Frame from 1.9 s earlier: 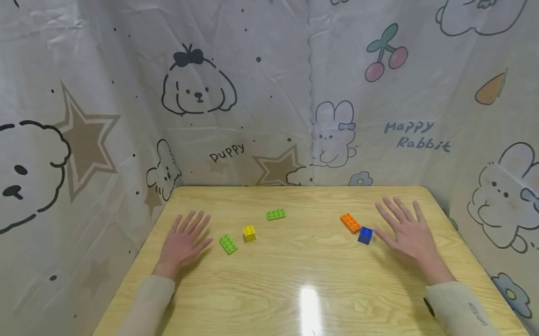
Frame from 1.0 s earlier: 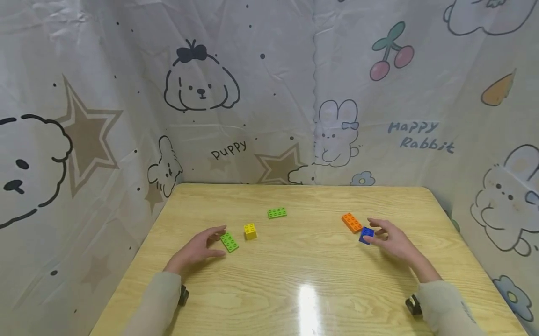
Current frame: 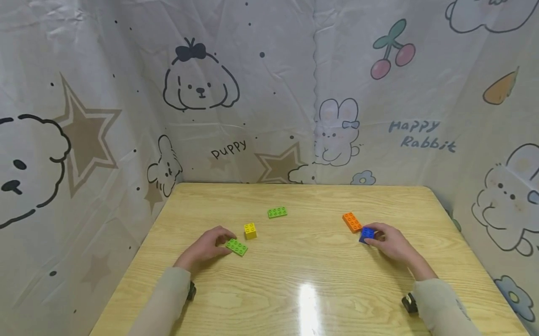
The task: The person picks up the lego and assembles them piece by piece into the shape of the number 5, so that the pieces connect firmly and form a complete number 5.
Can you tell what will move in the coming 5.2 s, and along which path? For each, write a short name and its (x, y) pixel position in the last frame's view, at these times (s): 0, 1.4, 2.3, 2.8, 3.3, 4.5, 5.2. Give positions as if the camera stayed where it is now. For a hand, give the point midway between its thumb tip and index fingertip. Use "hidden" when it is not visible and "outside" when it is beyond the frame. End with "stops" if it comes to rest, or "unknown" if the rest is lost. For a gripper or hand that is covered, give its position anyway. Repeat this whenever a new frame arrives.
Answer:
green flat lego plate: (237, 247) (269, 247) (291, 242) (298, 241) stops
blue square lego brick: (367, 234) (338, 230) (315, 229) (311, 230) (310, 232) stops
left hand: (234, 242) (265, 245) (286, 241) (294, 239) stops
right hand: (362, 232) (334, 227) (311, 228) (308, 228) (307, 231) stops

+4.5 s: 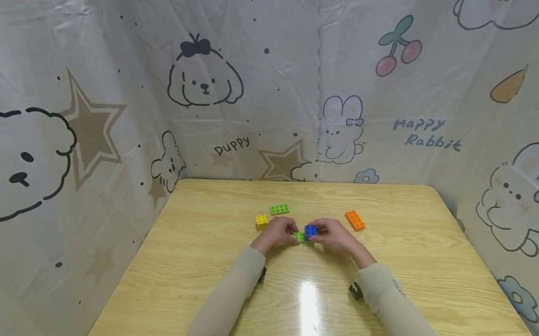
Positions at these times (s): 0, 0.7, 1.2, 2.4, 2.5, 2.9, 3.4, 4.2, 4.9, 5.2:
right hand: (307, 231) (307, 230) (308, 232) (308, 232) (307, 232) (307, 233) (308, 233) (308, 233) (309, 231) (325, 219)

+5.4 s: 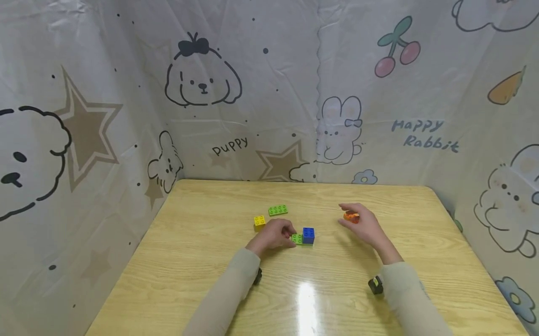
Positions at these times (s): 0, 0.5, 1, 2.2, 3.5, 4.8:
orange flat lego plate: (351, 217) (351, 217) (353, 220) (350, 216) (313, 218) (304, 227)
right hand: (337, 211) (349, 215) (350, 219) (349, 216) (314, 218) (305, 226)

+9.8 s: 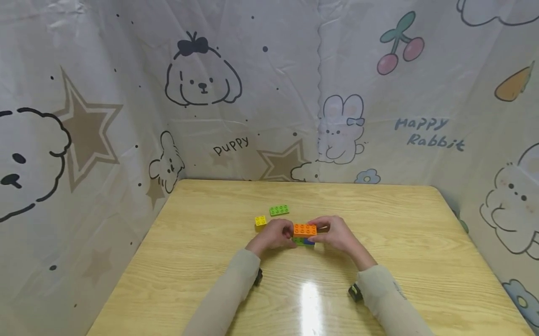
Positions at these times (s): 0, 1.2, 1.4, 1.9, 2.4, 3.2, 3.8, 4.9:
yellow square lego brick: (261, 223) (261, 223) (261, 223) (261, 223) (264, 220) (283, 216) (298, 223) (300, 223)
left hand: (293, 239) (263, 215) (262, 218) (263, 221) (266, 218) (284, 214) (299, 223) (301, 222)

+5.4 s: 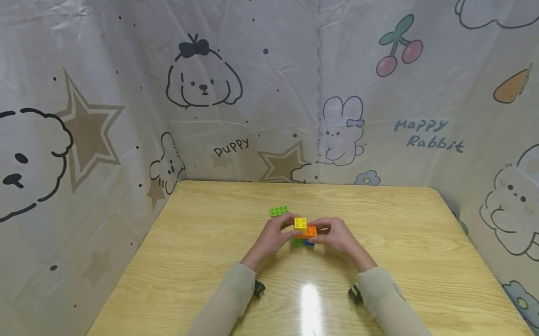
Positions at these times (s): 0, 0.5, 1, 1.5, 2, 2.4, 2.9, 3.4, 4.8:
left hand: (301, 224) (300, 222) (301, 223) (300, 223) (300, 225) (301, 225) (300, 223) (299, 222) (283, 210)

